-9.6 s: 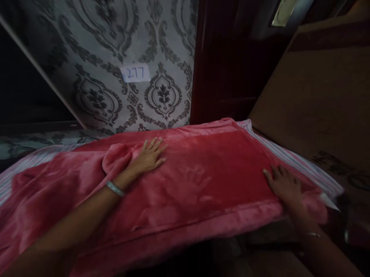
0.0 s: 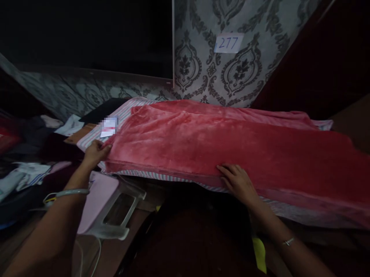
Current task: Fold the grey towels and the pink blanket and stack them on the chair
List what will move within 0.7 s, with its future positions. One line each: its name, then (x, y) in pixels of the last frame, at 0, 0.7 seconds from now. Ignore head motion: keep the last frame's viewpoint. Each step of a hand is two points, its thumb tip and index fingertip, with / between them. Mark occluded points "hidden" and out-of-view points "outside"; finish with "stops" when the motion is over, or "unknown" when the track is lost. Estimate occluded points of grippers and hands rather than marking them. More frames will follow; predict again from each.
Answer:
pink fleece blanket: (220, 146) (211, 143)
right hand: (223, 175)/(216, 166) (222, 166)/(215, 161)

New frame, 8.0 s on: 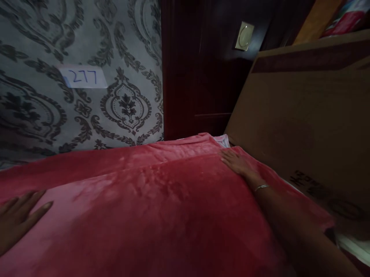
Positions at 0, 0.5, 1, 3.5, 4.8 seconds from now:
pink fleece blanket: (127, 208) (128, 216) (111, 240) outside outside
right hand: (220, 160)/(217, 154) (240, 160)/(235, 158) (184, 170)/(183, 164) outside/(103, 249) outside

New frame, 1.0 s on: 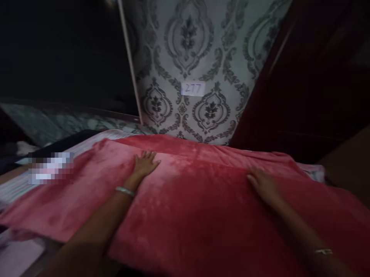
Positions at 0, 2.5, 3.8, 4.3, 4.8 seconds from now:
pink fleece blanket: (185, 196) (164, 193) (162, 199) stops
left hand: (159, 160)/(156, 154) (24, 211)/(37, 198) (10, 221)/(6, 225) (7, 225)/(2, 228) (18, 220)/(22, 220)
right hand: (252, 177)/(249, 171) (181, 211)/(181, 198) (171, 225)/(171, 208) stops

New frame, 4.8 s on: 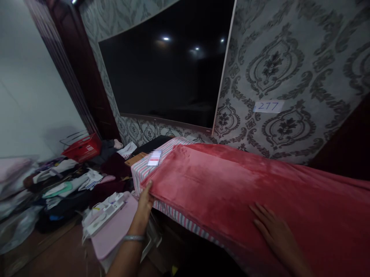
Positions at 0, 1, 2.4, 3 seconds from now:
pink fleece blanket: (249, 192) (275, 209) (273, 211) (284, 215)
left hand: (153, 181)/(152, 182) (192, 154)/(192, 152) (225, 222)/(242, 215) (250, 241)/(269, 235)
right hand: (256, 220)/(250, 207) (252, 213)/(246, 201) (239, 164)/(239, 164) (261, 174)/(261, 177)

